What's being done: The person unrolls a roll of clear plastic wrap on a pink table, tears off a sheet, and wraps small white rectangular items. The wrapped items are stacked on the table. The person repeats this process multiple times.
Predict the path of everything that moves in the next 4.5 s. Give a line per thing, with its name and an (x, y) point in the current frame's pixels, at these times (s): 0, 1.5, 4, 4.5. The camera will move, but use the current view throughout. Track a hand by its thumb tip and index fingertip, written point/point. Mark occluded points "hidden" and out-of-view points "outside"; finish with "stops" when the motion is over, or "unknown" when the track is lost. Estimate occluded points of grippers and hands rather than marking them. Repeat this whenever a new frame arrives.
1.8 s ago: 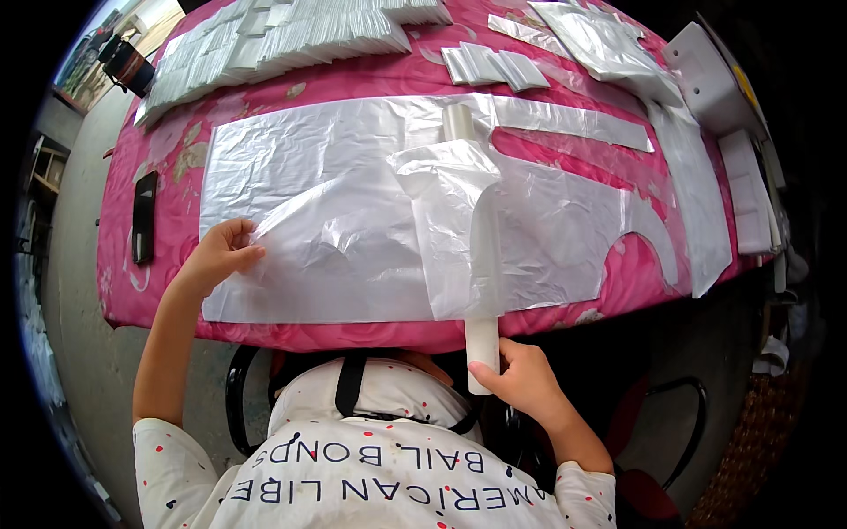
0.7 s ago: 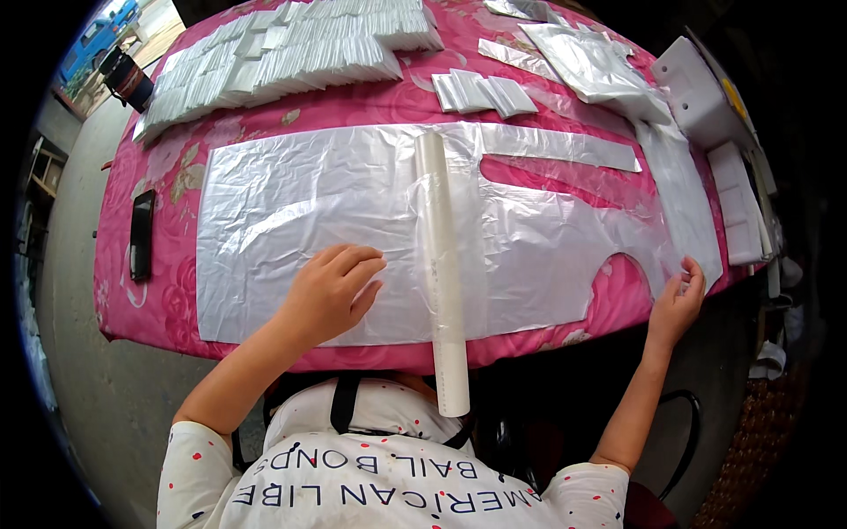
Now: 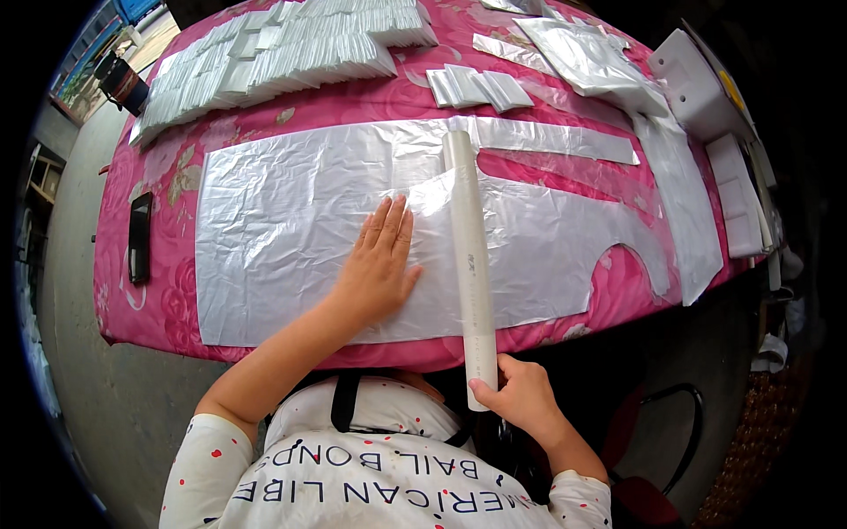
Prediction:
white plastic tube: (472, 264) (468, 265) (410, 265) (426, 263)
translucent white plastic apron: (417, 231) (404, 211) (302, 250) (306, 244)
left hand: (417, 263)/(410, 213) (448, 270)/(444, 221) unknown
right hand: (474, 386)/(489, 370) (601, 64)/(568, 41) (394, 294)/(389, 244) (419, 305)/(416, 249)

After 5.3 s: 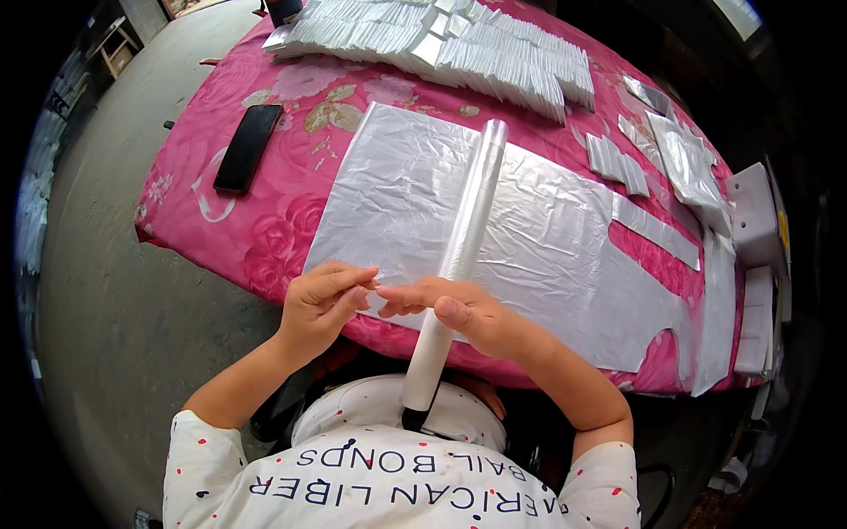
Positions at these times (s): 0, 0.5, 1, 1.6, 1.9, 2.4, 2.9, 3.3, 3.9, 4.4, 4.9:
white plastic tube: (459, 258) (416, 240) (427, 246) (359, 234) (333, 234) (366, 226) (426, 241) (421, 276) (391, 324) (397, 323) (405, 383)
translucent white plastic apron: (463, 225) (424, 200) (431, 208) (363, 198) (345, 195) (379, 182) (446, 209) (449, 243) (427, 291) (435, 285) (558, 254)
left hand: (363, 293)/(375, 268) (334, 303)/(347, 296) (264, 278)/(264, 260) (246, 310)/(249, 316) (284, 328)/(275, 306) (329, 385)/(356, 348) (373, 390)/(398, 351) (375, 309)/(401, 332) (363, 369)/(376, 371) (366, 371)/(370, 365) (326, 406)/(334, 382)
right hand: (437, 303)/(384, 295) (388, 261)/(338, 306) (414, 299)/(410, 245) (332, 241)/(325, 191) (310, 222)/(309, 186) (360, 160)/(367, 153) (442, 174)/(445, 162) (444, 225)/(454, 206) (515, 204)/(506, 201) (515, 216)/(514, 219) (634, 213)/(630, 216)

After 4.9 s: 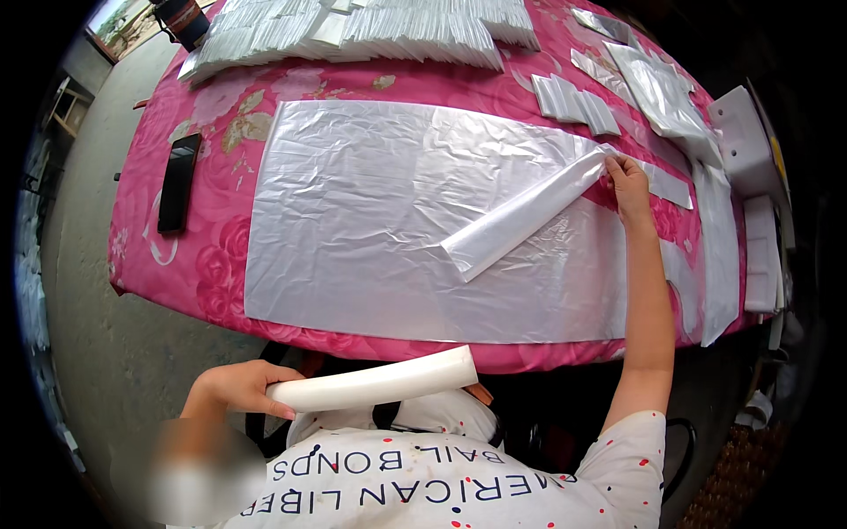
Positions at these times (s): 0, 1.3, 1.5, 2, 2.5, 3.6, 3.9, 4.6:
white plastic tube: (375, 385) (452, 253) (564, 191) (440, 278) (439, 150) (436, 222) (434, 221) (408, 150)
translucent white plastic apron: (527, 214) (429, 217) (431, 220) (426, 245) (423, 248) (424, 251) (424, 264) (424, 266)
left hand: (297, 422)/(306, 394) (419, 384)/(437, 325) (414, 392)/(442, 332) (417, 365)/(449, 338) (408, 370)/(439, 346) (408, 323)/(416, 273) (411, 342)/(439, 318) (406, 351)/(428, 332)
right hand: (606, 156)/(603, 160) (470, 281)/(460, 240) (564, 218)/(573, 181) (458, 295)/(438, 263) (454, 164)/(437, 132) (449, 301)/(434, 283) (489, 246)/(467, 212) (472, 253)/(433, 230)

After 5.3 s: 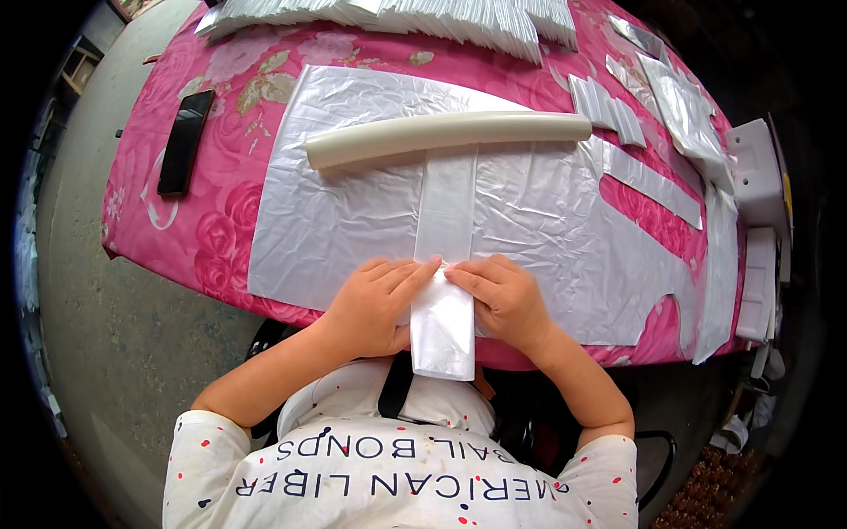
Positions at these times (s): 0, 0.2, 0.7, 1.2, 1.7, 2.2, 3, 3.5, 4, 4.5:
translucent white plastic apron: (443, 258) (449, 217) (451, 210) (449, 212) (445, 272) (445, 242) (449, 239) (449, 238) (451, 222) hidden
left hand: (421, 314)/(440, 261) (423, 274)/(411, 213) (446, 315)/(444, 245) (424, 267)/(447, 226) (420, 326)/(444, 292) (417, 278)/(404, 213) (482, 290)/(454, 206) (482, 296)/(448, 204) (367, 356)/(374, 357) (338, 372)/(334, 364)
right hand: (466, 292)/(450, 274) (467, 254)/(460, 257) (459, 254)/(466, 247) (475, 244)/(457, 209) (469, 300)/(455, 287) (468, 252)/(468, 264) (470, 250)/(468, 258) (475, 273)/(493, 270) (402, 253)/(408, 196) (332, 364)/(319, 335)

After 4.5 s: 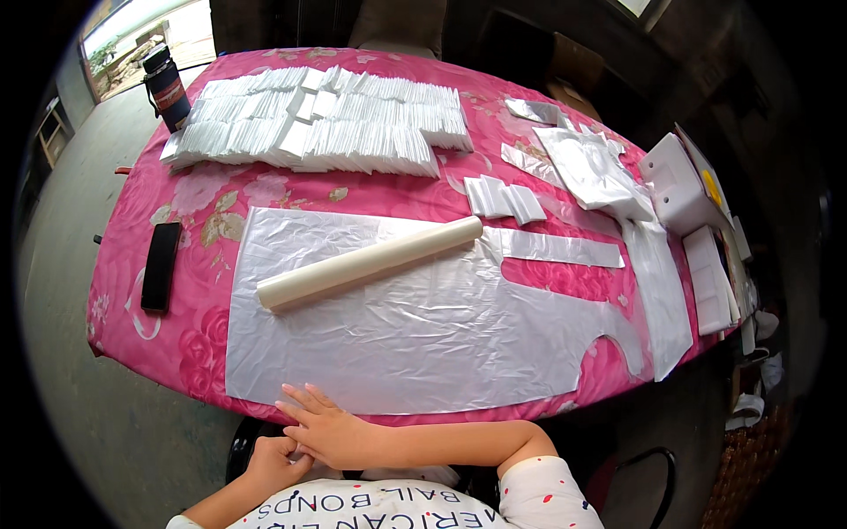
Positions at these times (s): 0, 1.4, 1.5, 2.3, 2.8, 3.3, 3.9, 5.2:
white plastic tube: (375, 259) (374, 272) (393, 287) (479, 338) (485, 339) (488, 341) (485, 337) (493, 340)
translucent white plastic apron: (423, 315) (423, 315) (423, 315) (423, 315) (427, 318) (413, 330) (390, 316) (420, 312)
left hand: (310, 459)/(306, 453) (373, 437)/(382, 423) (377, 430)/(387, 414) (494, 392)/(497, 347) (500, 389)/(504, 344) (380, 356)/(382, 355) (250, 320)/(258, 310) (467, 359)/(464, 319)
right hand: (302, 451)/(288, 429) (437, 291)/(431, 254) (449, 337)/(447, 293) (602, 331)/(611, 314) (575, 344)/(587, 345) (479, 431)/(508, 410) (477, 440)/(484, 436) (488, 295)/(485, 321)

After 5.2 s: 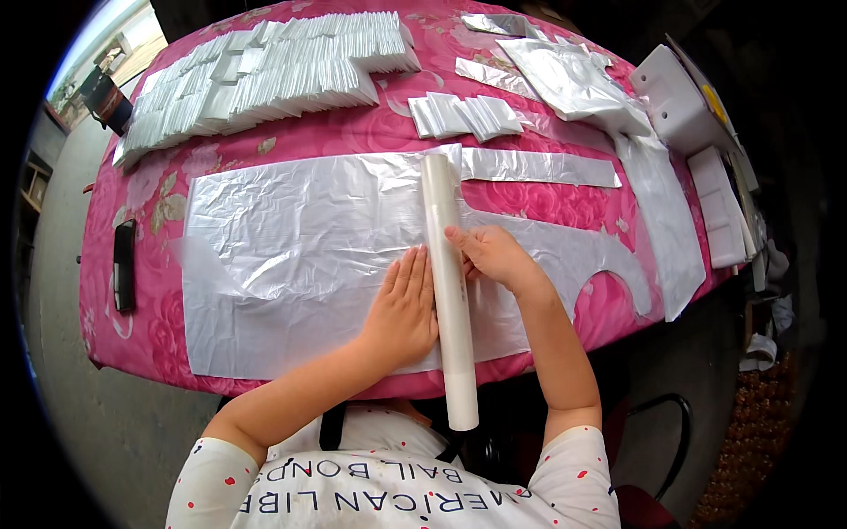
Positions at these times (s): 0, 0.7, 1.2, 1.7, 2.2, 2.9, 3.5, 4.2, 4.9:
white plastic tube: (450, 284) (448, 288) (448, 288) (448, 288) (450, 287) (275, 316) (207, 310) (210, 300) (246, 335)
translucent white plastic apron: (371, 258) (376, 254) (348, 251) (358, 248) (337, 269) (284, 267) (224, 278) (228, 258) (266, 305)
left hand: (432, 307)/(424, 260) (432, 310)/(427, 261) (439, 306)/(428, 260) (438, 304)/(433, 257) (430, 306)/(426, 250) (212, 365)/(206, 335) (243, 408)/(214, 381) (249, 428)/(263, 395) (241, 406)/(276, 399)
right hand: (445, 229)/(451, 260) (625, 160)/(616, 145) (341, 166)/(322, 123) (229, 369)/(206, 327) (455, 331)/(450, 283) (280, 374)/(262, 340) (189, 301)/(180, 260) (177, 278)/(203, 239) (240, 289)/(263, 258)

